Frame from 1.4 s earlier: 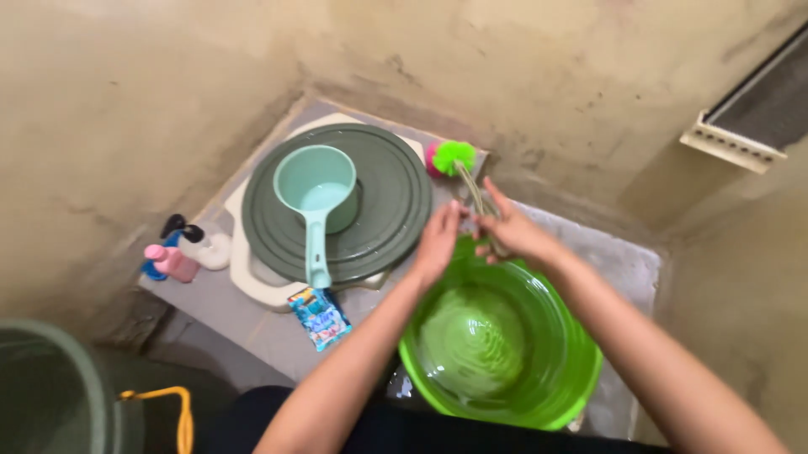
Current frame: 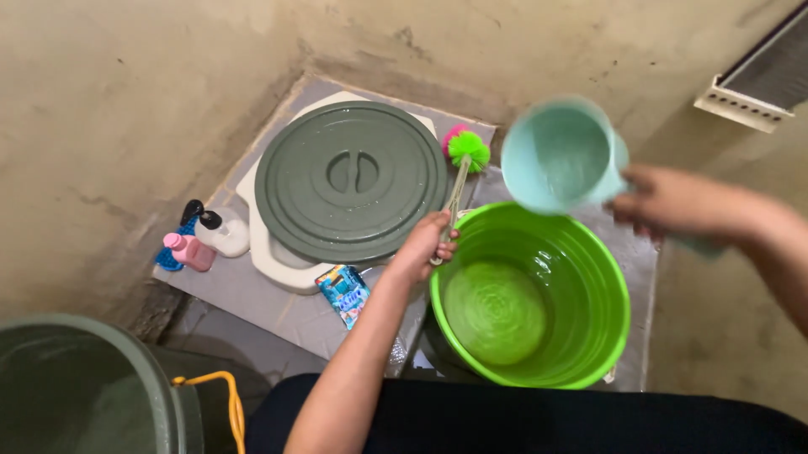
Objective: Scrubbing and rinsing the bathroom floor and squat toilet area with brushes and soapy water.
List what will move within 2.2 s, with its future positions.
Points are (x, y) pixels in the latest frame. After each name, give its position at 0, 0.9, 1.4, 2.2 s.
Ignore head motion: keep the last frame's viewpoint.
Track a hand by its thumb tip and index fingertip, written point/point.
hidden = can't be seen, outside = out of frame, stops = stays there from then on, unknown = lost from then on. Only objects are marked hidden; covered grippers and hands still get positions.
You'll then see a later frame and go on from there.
light teal plastic water dipper: (574, 164) (551, 262) (554, 131) (556, 130)
right hand: (603, 202)/(607, 203) (604, 282)/(602, 295) (582, 138)/(580, 159) (560, 135)/(567, 149)

